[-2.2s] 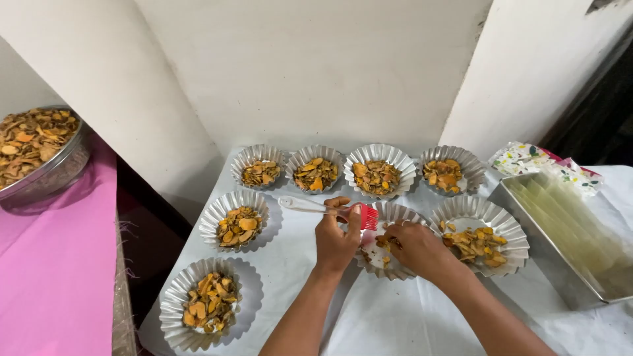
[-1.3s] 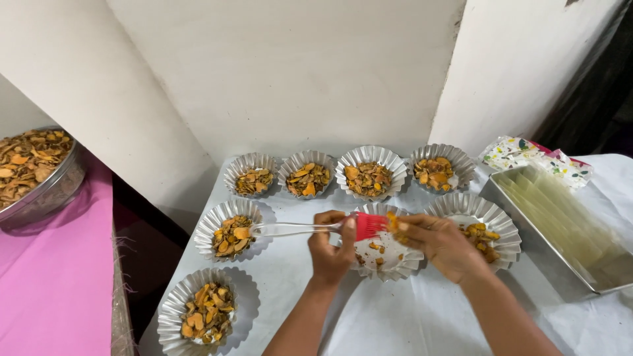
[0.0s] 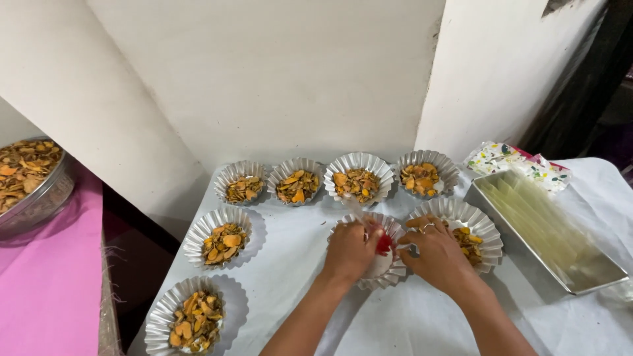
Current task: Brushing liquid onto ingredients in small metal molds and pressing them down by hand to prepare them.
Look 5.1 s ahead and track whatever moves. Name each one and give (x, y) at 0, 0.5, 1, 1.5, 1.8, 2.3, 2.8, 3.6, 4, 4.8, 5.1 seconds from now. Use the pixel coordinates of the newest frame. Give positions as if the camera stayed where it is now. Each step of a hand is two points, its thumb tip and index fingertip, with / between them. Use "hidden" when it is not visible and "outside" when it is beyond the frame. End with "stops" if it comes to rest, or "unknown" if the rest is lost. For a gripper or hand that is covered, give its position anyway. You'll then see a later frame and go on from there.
red silicone brush with clear handle: (374, 235) (344, 232) (331, 219) (300, 216) (299, 220) (288, 218) (298, 214) (330, 218) (300, 209) (291, 212) (304, 213)
left hand: (384, 233)/(373, 241) (354, 238)/(341, 254) (351, 228)/(351, 235) (316, 209)/(314, 206) (312, 211)/(311, 208) (309, 207)/(309, 204) (315, 205)/(317, 205) (343, 228)/(344, 230) (321, 207)/(323, 206) (311, 206)/(314, 204) (323, 208)/(327, 210)
right hand: (400, 252)/(401, 246) (406, 259)/(403, 254) (407, 260)/(402, 253) (353, 258)/(365, 237) (346, 252)/(349, 240) (357, 245)/(353, 238) (384, 220)/(381, 214) (438, 224)/(436, 214) (357, 254)/(365, 237) (355, 241)/(355, 236) (379, 218)/(374, 213)

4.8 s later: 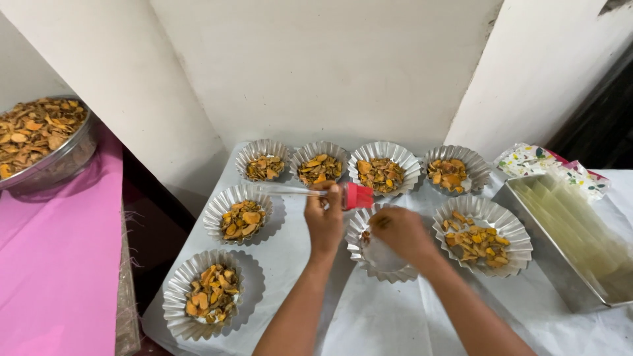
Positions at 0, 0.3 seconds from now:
red silicone brush with clear handle: (316, 193) (331, 195)
left hand: (339, 189)/(340, 187) (352, 193)/(354, 195)
right hand: (374, 229)/(375, 225) (406, 209)/(401, 203)

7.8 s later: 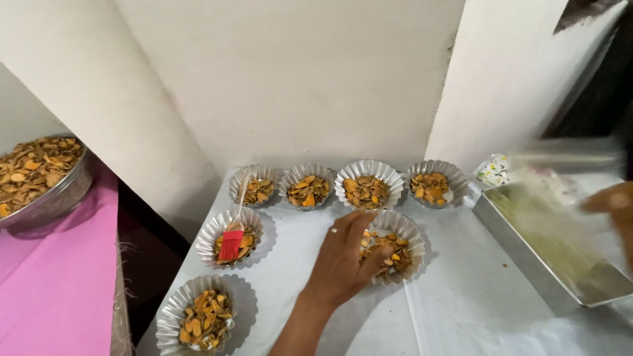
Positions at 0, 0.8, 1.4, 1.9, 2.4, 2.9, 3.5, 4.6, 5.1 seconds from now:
small clear plastic bag: (564, 183) (430, 224) (419, 235) (417, 260) (428, 247) (422, 247) (418, 247) (430, 239) (427, 246)
portion of dried orange slices: (389, 253) (372, 238) (372, 238) (372, 238) (372, 238) (397, 253) (381, 251) (394, 254) (396, 258)
left hand: (387, 248)/(376, 215) (419, 243)/(413, 221) (402, 232)/(412, 227) (399, 260)/(420, 247) (384, 251)/(388, 231) (383, 265)/(384, 255) (389, 245)/(397, 229) (395, 247)/(395, 234) (394, 266)/(390, 241)
right hand: (582, 210)/(579, 234) (413, 257)/(444, 199) (411, 256)/(414, 211) (409, 276)/(405, 231) (425, 263)/(423, 214) (412, 265)/(417, 215) (407, 268)/(413, 215) (415, 257)/(444, 207) (421, 268)/(421, 216)

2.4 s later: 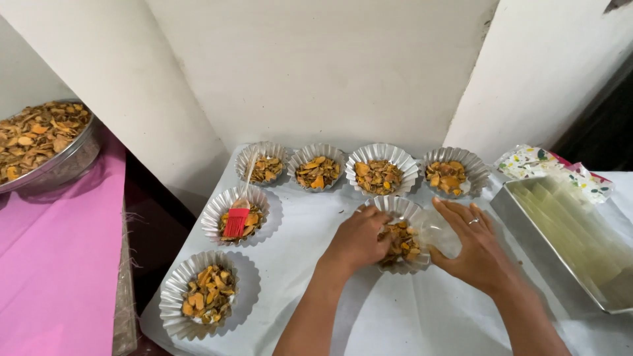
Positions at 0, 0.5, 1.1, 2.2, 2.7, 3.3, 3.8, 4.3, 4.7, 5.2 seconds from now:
portion of dried orange slices: (400, 243) (398, 243) (393, 242) (404, 245) (403, 246) (402, 247) (402, 248) (405, 239) (424, 244) (424, 244)
left hand: (389, 236)/(394, 216) (386, 250)/(388, 240) (395, 231)/(405, 216) (401, 234)/(401, 220) (398, 252)/(395, 227) (392, 251)/(388, 234) (389, 240)/(394, 228) (411, 228)/(410, 215) (410, 231)/(410, 214) (420, 250)/(429, 245)
right hand: (430, 251)/(433, 201) (416, 252)/(427, 201) (411, 255)/(422, 202) (421, 245)/(456, 195) (426, 256)/(431, 203) (423, 259)/(424, 205) (425, 258)/(427, 205) (416, 257)/(422, 206) (413, 253)/(437, 202) (407, 258)/(433, 206)

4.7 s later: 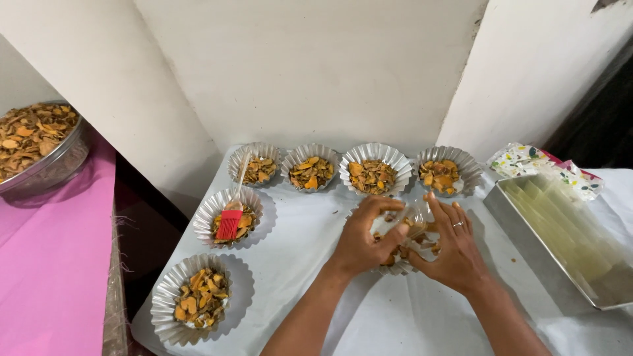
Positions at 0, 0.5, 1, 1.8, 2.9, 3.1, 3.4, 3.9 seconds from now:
portion of dried orange slices: (417, 240) (418, 241) (425, 226) (434, 234) (431, 237) (430, 238) (429, 241) (426, 242)
left hand: (404, 227)/(403, 211) (414, 247)/(423, 242) (404, 229)/(407, 223) (374, 257)/(361, 245) (384, 221)/(390, 204) (392, 221)/(396, 199) (400, 226)/(404, 207) (396, 219)/(401, 205)

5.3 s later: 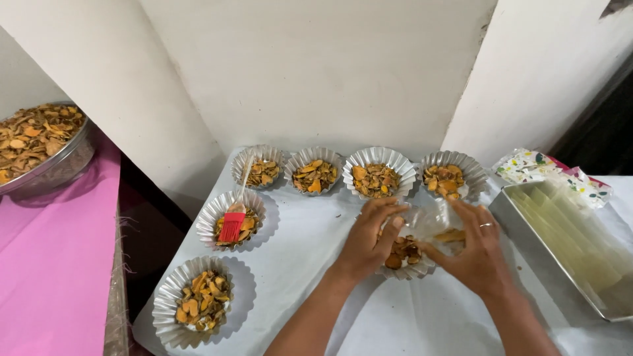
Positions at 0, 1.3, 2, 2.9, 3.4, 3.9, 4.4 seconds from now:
small clear plastic bag: (437, 228) (431, 236) (423, 237) (424, 235) (425, 235) (444, 225) (439, 229)
portion of dried orange slices: (448, 237) (440, 243) (428, 243) (428, 241) (424, 238) (448, 230) (442, 234)
left hand: (400, 220)/(408, 207) (380, 244)/(391, 232) (406, 220)/(405, 205) (405, 230)/(410, 217) (421, 245)/(416, 230) (404, 238)/(401, 236) (405, 263)/(400, 256)
right hand: (425, 251)/(451, 201) (421, 262)/(433, 210) (403, 257)/(424, 208) (406, 258)/(427, 208) (413, 258)/(429, 209) (424, 241)/(456, 203) (418, 246)/(445, 204)

